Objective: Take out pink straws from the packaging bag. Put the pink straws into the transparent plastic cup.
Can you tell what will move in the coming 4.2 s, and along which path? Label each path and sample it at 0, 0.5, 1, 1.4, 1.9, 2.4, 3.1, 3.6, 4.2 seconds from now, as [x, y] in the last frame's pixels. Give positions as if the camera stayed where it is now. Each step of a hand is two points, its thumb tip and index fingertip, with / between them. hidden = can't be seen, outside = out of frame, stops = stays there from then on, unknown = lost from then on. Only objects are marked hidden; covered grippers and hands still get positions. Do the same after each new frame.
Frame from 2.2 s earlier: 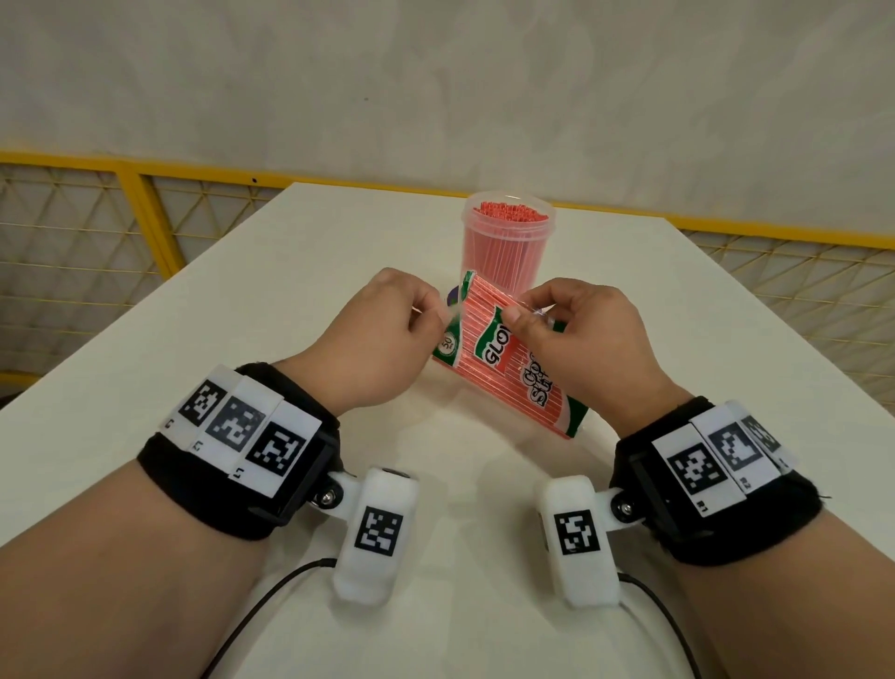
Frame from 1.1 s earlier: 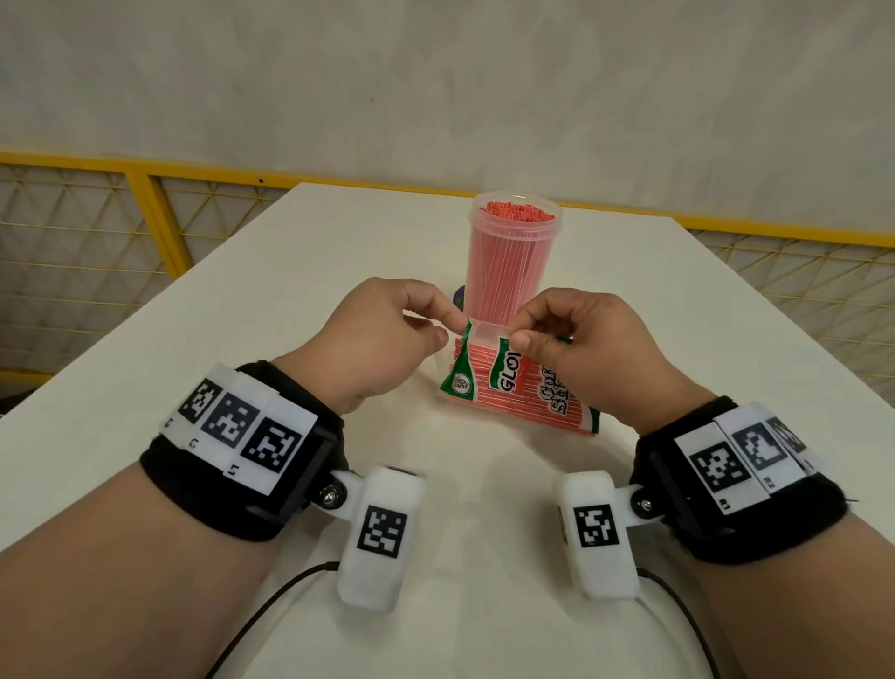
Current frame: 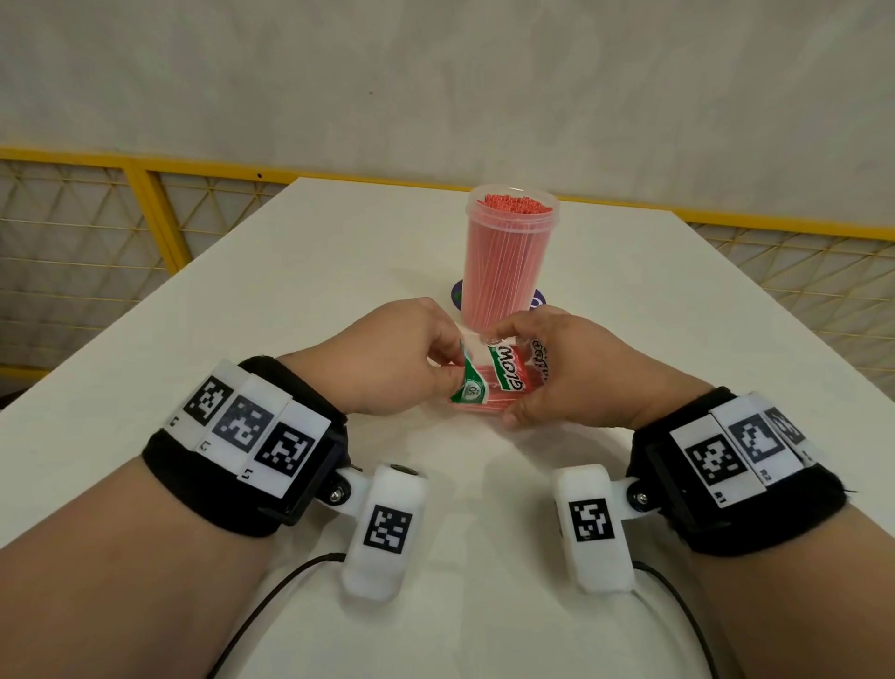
red and green straw packaging bag: [515, 375] [504, 390] [513, 385] [536, 381] [545, 371] stops
bundle of pink straws: hidden [438, 379] [452, 365] [445, 347] [431, 326] [430, 274] [427, 323] [455, 261] [494, 131]
left hand: [465, 375]/[474, 365] [449, 395]/[455, 382] [454, 373]/[446, 364] [418, 347]/[406, 343] [410, 319]/[419, 309] [407, 253]/[419, 132] [372, 286]/[449, 235] [379, 175]/[368, 207] [509, 150]/[515, 200]
right hand: [500, 418]/[479, 336] [487, 425]/[468, 347] [493, 409]/[478, 336] [511, 396]/[498, 351] [432, 353]/[419, 311] [421, 279]/[398, 258] [406, 316]/[395, 289] [436, 256]/[427, 244] [471, 103]/[467, 100]

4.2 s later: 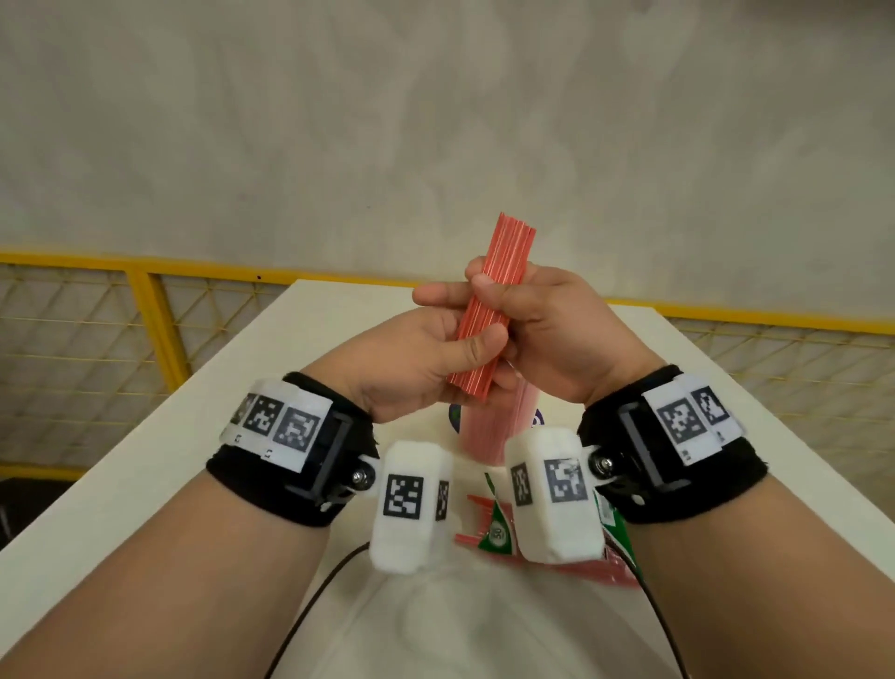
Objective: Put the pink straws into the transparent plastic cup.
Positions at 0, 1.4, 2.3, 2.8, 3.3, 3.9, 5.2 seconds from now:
bundle of pink straws: [492, 305] [479, 303] [450, 300] [454, 295] [456, 288] [461, 287] [459, 298]
transparent plastic cup of straws: [496, 417] [496, 417] [496, 417] [496, 395] [489, 397] stops
left hand: [508, 332]/[514, 358] [494, 310]/[499, 311] [467, 302]/[473, 313] [472, 305]/[472, 319] [462, 286]/[475, 314] [478, 294]/[488, 309] [472, 305]/[475, 317]
right hand: [470, 279]/[467, 279] [516, 277]/[524, 245] [577, 253]/[590, 217] [498, 336]/[485, 329] [514, 266]/[513, 253] [509, 272]/[520, 228] [515, 290]/[517, 268]

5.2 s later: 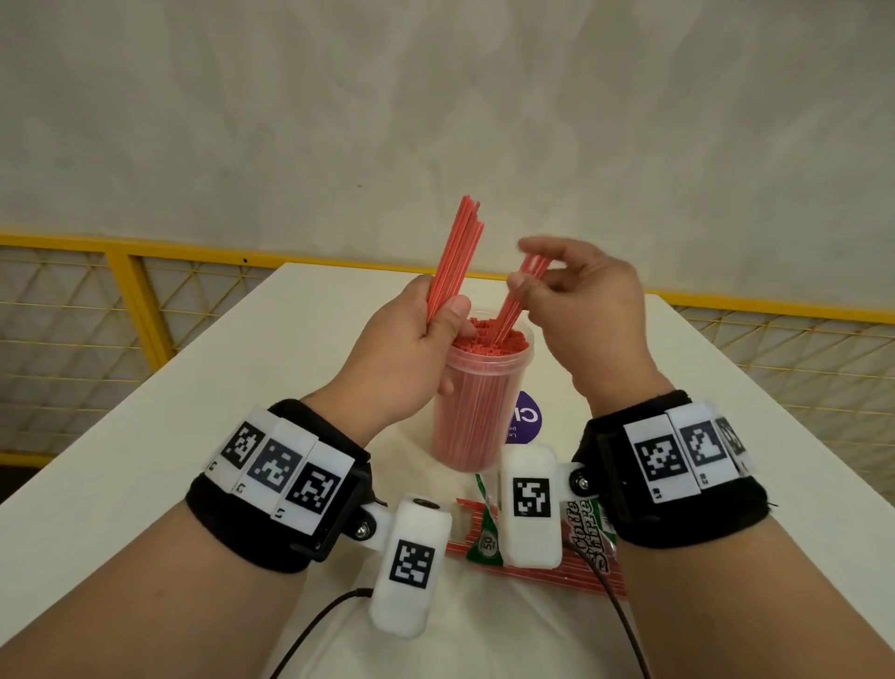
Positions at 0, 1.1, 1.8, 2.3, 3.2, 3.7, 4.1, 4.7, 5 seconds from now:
bundle of pink straws: [447, 280] [459, 279] [453, 268] [461, 280] [438, 272] [431, 268] [442, 274] [464, 278] [463, 274]
left hand: [462, 288]/[466, 301] [488, 288]/[497, 317] [470, 274]/[487, 290] [475, 293]/[481, 312] [454, 282]/[459, 304] [447, 276]/[457, 298] [457, 276]/[474, 305] [475, 280]/[496, 316] [473, 277]/[493, 312]
right hand: [511, 271]/[513, 247] [498, 248]/[517, 213] [503, 252]/[516, 211] [589, 229]/[607, 195] [519, 263]/[517, 233] [483, 301]/[485, 290] [509, 255]/[510, 233] [504, 251]/[521, 218] [498, 253]/[516, 226]

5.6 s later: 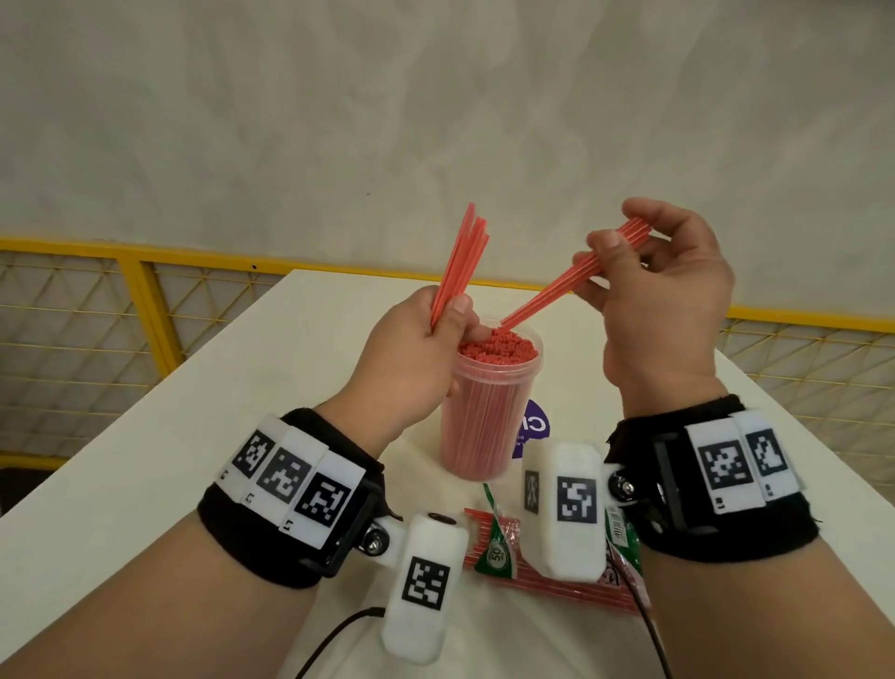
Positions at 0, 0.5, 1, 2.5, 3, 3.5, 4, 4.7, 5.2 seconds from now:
bundle of pink straws: [454, 280] [458, 290] [470, 298] [444, 275] [473, 284] [456, 275] [475, 294] [444, 278] [443, 276]
left hand: [462, 288]/[474, 318] [468, 298]/[474, 325] [478, 308]/[488, 326] [455, 283]/[474, 317] [493, 285]/[502, 345] [471, 267]/[496, 310] [484, 302]/[498, 332] [450, 279]/[469, 316] [450, 278]/[474, 321]
right hand: [599, 235]/[622, 204] [567, 250]/[580, 218] [597, 246]/[615, 216] [489, 316]/[501, 284] [500, 260]/[525, 209] [501, 260]/[522, 211] [586, 241]/[615, 194] [491, 295]/[486, 303] [498, 297]/[514, 277]

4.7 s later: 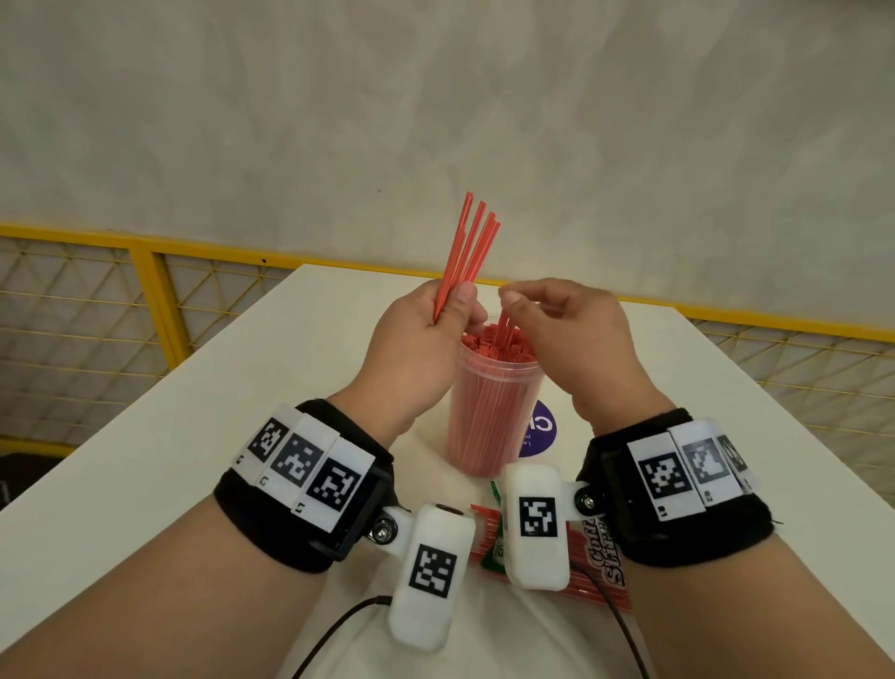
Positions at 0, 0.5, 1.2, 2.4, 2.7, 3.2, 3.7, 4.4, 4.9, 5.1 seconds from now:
bundle of pink straws: [457, 274] [457, 273] [477, 283] [486, 294] [469, 278] [460, 273] [476, 272] [495, 285] [472, 281] [455, 270]
left hand: [464, 276]/[482, 313] [464, 275]/[486, 319] [507, 288]/[525, 337] [493, 309]/[497, 334] [482, 294]/[481, 315] [471, 289]/[477, 316] [488, 276]/[499, 343] [512, 289]/[513, 389] [493, 274]/[502, 345] [471, 271]/[490, 316]
right hand: [503, 294]/[498, 301] [510, 295]/[526, 276] [509, 253]/[537, 207] [577, 259]/[606, 210] [515, 286]/[508, 276] [508, 311]/[513, 295] [546, 248]/[545, 219] [501, 266]/[513, 210] [537, 248]/[560, 200] [608, 236]/[640, 192]

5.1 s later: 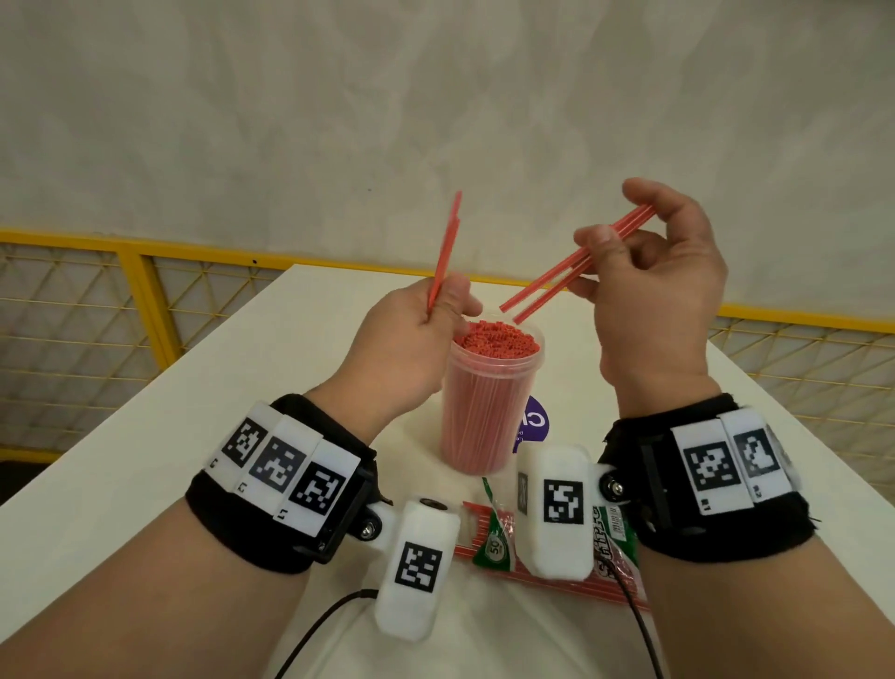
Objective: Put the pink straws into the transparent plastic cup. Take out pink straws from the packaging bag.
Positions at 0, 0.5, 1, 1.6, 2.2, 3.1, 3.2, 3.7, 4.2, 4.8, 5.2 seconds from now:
bundle of pink straws: [442, 266] [468, 298] [468, 299] [434, 272] [461, 279] [537, 260] [576, 256] [566, 287] [479, 333] hidden hidden
left hand: [458, 267]/[479, 312] [484, 298]/[496, 344] [484, 298]/[492, 347] [448, 268]/[470, 319] [490, 297]/[486, 351] [510, 351]/[476, 295] [518, 370]/[489, 297] [511, 401]/[489, 352] [517, 401]/[476, 322] [516, 405]/[481, 334] [505, 389]/[488, 323]
right hand: [594, 229]/[626, 185] [577, 250]/[597, 209] [563, 259]/[581, 213] [490, 318]/[486, 291] [507, 251]/[539, 161] [558, 225]/[577, 201] [601, 222]/[623, 199] [594, 253]/[607, 228] [489, 314]/[474, 310] [496, 319]/[522, 294] [588, 278]/[611, 294]

